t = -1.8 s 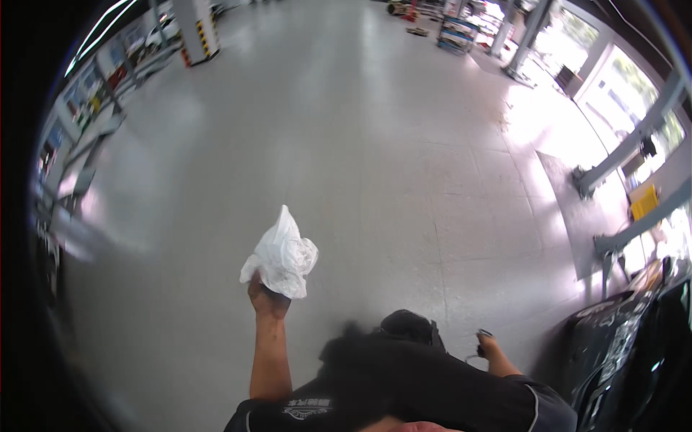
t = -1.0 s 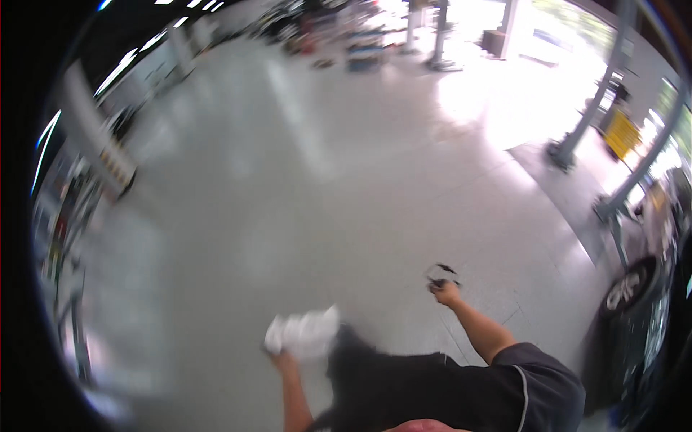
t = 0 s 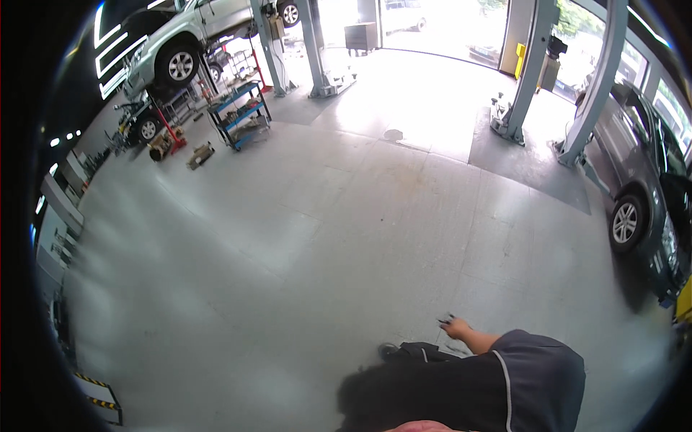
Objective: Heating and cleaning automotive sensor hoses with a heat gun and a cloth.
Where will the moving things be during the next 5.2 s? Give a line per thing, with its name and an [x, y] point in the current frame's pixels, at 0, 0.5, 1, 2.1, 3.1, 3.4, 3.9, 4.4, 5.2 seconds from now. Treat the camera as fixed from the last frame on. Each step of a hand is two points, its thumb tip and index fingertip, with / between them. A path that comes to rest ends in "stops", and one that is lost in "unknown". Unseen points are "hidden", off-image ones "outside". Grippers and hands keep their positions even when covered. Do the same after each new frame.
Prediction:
white cloth: [292, 390] [235, 323] [206, 275] [171, 146] [157, 145] [161, 132] [165, 119] stops
black hose assembly with sensor valve: [448, 327] [350, 249] [325, 249] [177, 137] [156, 143] [162, 130] [169, 117] stops
gray heat gun: hidden hidden hidden [177, 103] [209, 113] [196, 101] [178, 90] [180, 96] [175, 95]
left hand: [306, 413]/[300, 412] [276, 376]/[274, 376] [202, 279]/[203, 274] [170, 143]/[172, 145] [156, 143]/[156, 145] [162, 129]/[161, 133] [168, 117]/[166, 119] [165, 113]/[165, 118] [162, 115]/[165, 117]
right hand: [429, 331]/[434, 329] [343, 264]/[354, 260] [316, 244]/[328, 247] [182, 128]/[182, 135] [221, 124]/[221, 127] [208, 114]/[210, 116] [190, 106]/[190, 104] stops

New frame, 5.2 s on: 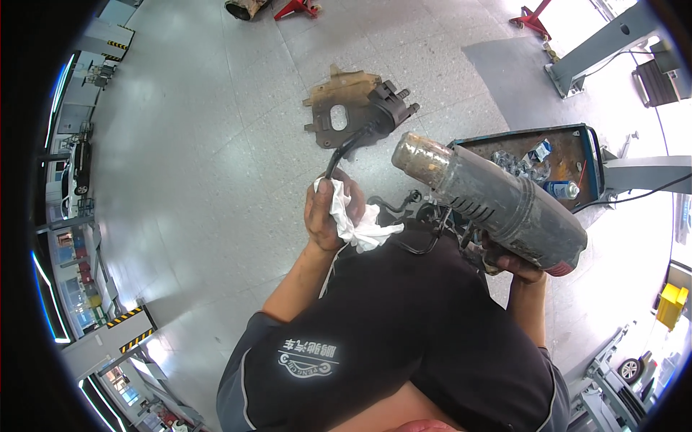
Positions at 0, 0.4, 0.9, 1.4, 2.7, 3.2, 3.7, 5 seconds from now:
white cloth: [357, 222] [359, 226] [297, 196] [243, 164] [346, 212] [320, 213] [340, 236] [327, 254]
black hose assembly with sensor valve: [333, 168] [334, 171] [329, 186] [328, 193] [317, 158] [306, 139] [352, 162] [320, 191]
gray heat gun: [497, 205] [490, 212] [503, 219] [499, 213] [495, 196] [521, 183] [463, 181] [468, 260]
left hand: [319, 181]/[344, 195] [321, 181]/[345, 197] [315, 196]/[306, 184] [336, 193]/[297, 187] [289, 166]/[332, 179] [297, 144]/[319, 168] [360, 160]/[347, 186] [395, 208]/[409, 206]
right hand: [504, 264]/[515, 210] [481, 266]/[500, 230] [492, 273]/[522, 231] [496, 270]/[521, 228] [480, 254]/[498, 224] [515, 249]/[534, 193] [479, 212]/[485, 179] [480, 263]/[473, 245]

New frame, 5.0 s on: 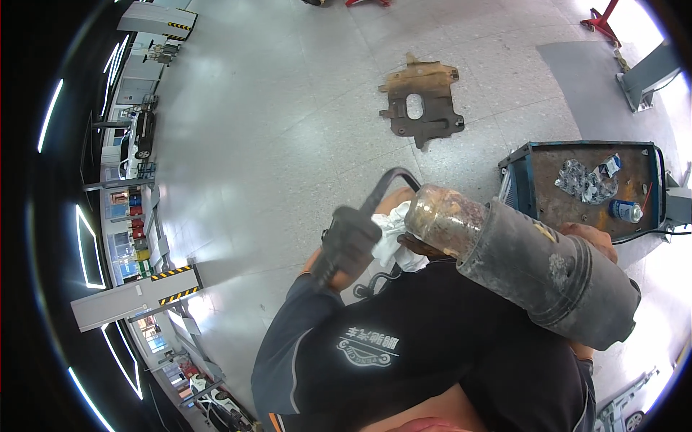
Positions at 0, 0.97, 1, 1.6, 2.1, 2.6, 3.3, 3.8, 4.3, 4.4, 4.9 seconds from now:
white cloth: [394, 238] [383, 184] [384, 185] [372, 178] [358, 174] [359, 175] [377, 183] [392, 192] [373, 173] [319, 151] [276, 136]
black hose assembly with sensor valve: [396, 175] [391, 149] [391, 149] [392, 172] [388, 199] [383, 198] [376, 174] [367, 153] [381, 167] [377, 175] [390, 204]
gray heat gun: [530, 265] [561, 224] [559, 226] [555, 231] [566, 235] [560, 241] [557, 237] [548, 236] [551, 242] [556, 245] [556, 254]
left hand: [467, 203]/[480, 202] [349, 141]/[374, 151] [345, 144]/[373, 153] [357, 173]/[357, 165] [356, 204]/[348, 177] [345, 200]/[343, 173] [332, 175]/[354, 167] [332, 167]/[365, 165] [350, 165]/[352, 158] [371, 171]/[342, 158] [391, 201]/[359, 176]
right hand: [537, 272]/[534, 253] [580, 273]/[579, 253] [581, 277]/[581, 257] [570, 276]/[572, 255] [573, 266]/[574, 246] [571, 268]/[574, 248] [563, 265]/[566, 244] [560, 266]/[564, 245] [563, 268]/[569, 248] [565, 272]/[570, 253] [555, 259]/[560, 239]

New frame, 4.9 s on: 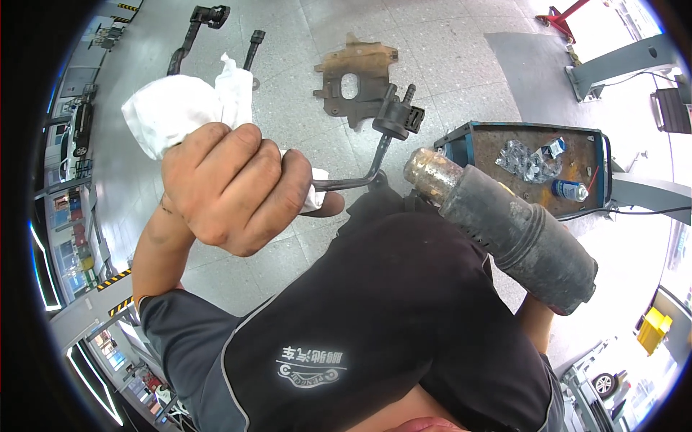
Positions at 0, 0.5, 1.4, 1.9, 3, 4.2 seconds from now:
white cloth: [192, 110] [186, 100] [213, 93] [211, 83] [169, 68] [195, 65]
black hose assembly with sensor valve: [324, 185] [341, 188] [354, 173] [354, 167] [286, 136] [266, 133]
gray heat gun: [508, 232] [500, 235] [488, 251] [487, 247] [496, 222] [494, 231]
left hand: [326, 181]/[287, 153] [329, 181]/[298, 161] [310, 187]/[311, 168] [339, 186]/[311, 157] [289, 133]/[242, 107] [254, 126]/[209, 89]
right hand: [508, 237]/[511, 216] [508, 242]/[512, 222] [502, 244]/[507, 225] [500, 224]/[505, 205] [526, 229]/[523, 207] [532, 245]/[534, 239]

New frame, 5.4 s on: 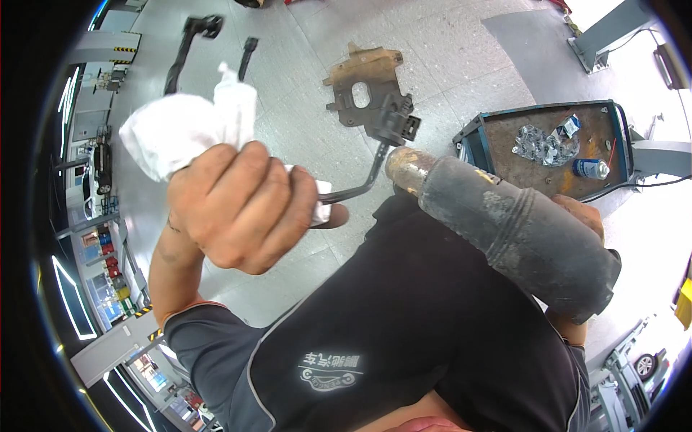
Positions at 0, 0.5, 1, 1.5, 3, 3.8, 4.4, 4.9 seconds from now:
white cloth: [192, 125] [348, 171] [360, 202] [374, 257] [366, 268] [320, 198] [342, 168] [386, 172]
black hose assembly with sensor valve: [328, 198] [312, 90] [374, 116] [353, 111] [403, 189] [295, 175] [329, 120] [418, 143]
gray heat gun: [510, 230] [514, 195] [502, 185] [489, 189] [498, 197] [561, 162] [517, 161] [520, 161]
left hand: [331, 191]/[287, 168] [289, 103]/[331, 128] [377, 133]/[384, 144] [397, 184]/[399, 197] [383, 183]/[366, 225] [287, 169]/[310, 171] [335, 134]/[333, 131] [380, 141]/[389, 121]
right hand: [540, 234]/[541, 218] [551, 197]/[555, 183] [529, 190]/[533, 174] [398, 244]/[387, 243] [392, 277]/[374, 268] [552, 176]/[547, 171] [499, 175]/[501, 180] [528, 197]/[556, 124]

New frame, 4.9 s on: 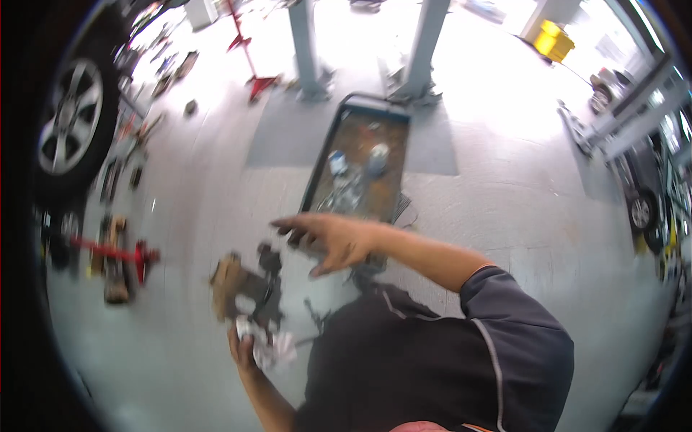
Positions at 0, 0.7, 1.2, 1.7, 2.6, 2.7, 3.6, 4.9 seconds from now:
white cloth: [270, 346] [257, 342] [250, 325] [287, 334] [253, 334] [254, 338] [287, 366] [263, 367]
black hose assembly with sensor valve: [265, 313] [265, 326] [246, 311] [282, 318] [306, 334] [306, 333] [290, 352] [272, 356]
gray heat gun: [342, 227] [301, 253] stops
left hand: [246, 337]/[242, 320] [220, 328]/[244, 310] [249, 328]/[208, 296] [290, 331]/[275, 334] [317, 361]/[294, 345] [313, 359]/[295, 345] [331, 385]/[321, 385] [309, 396]/[300, 389]
right hand: [316, 277]/[278, 224] [294, 292]/[258, 272] [270, 303]/[235, 282] [295, 314]/[263, 302] [330, 349]/[301, 325] [333, 349]/[305, 325] [357, 371]/[342, 342] [313, 380]/[347, 369]

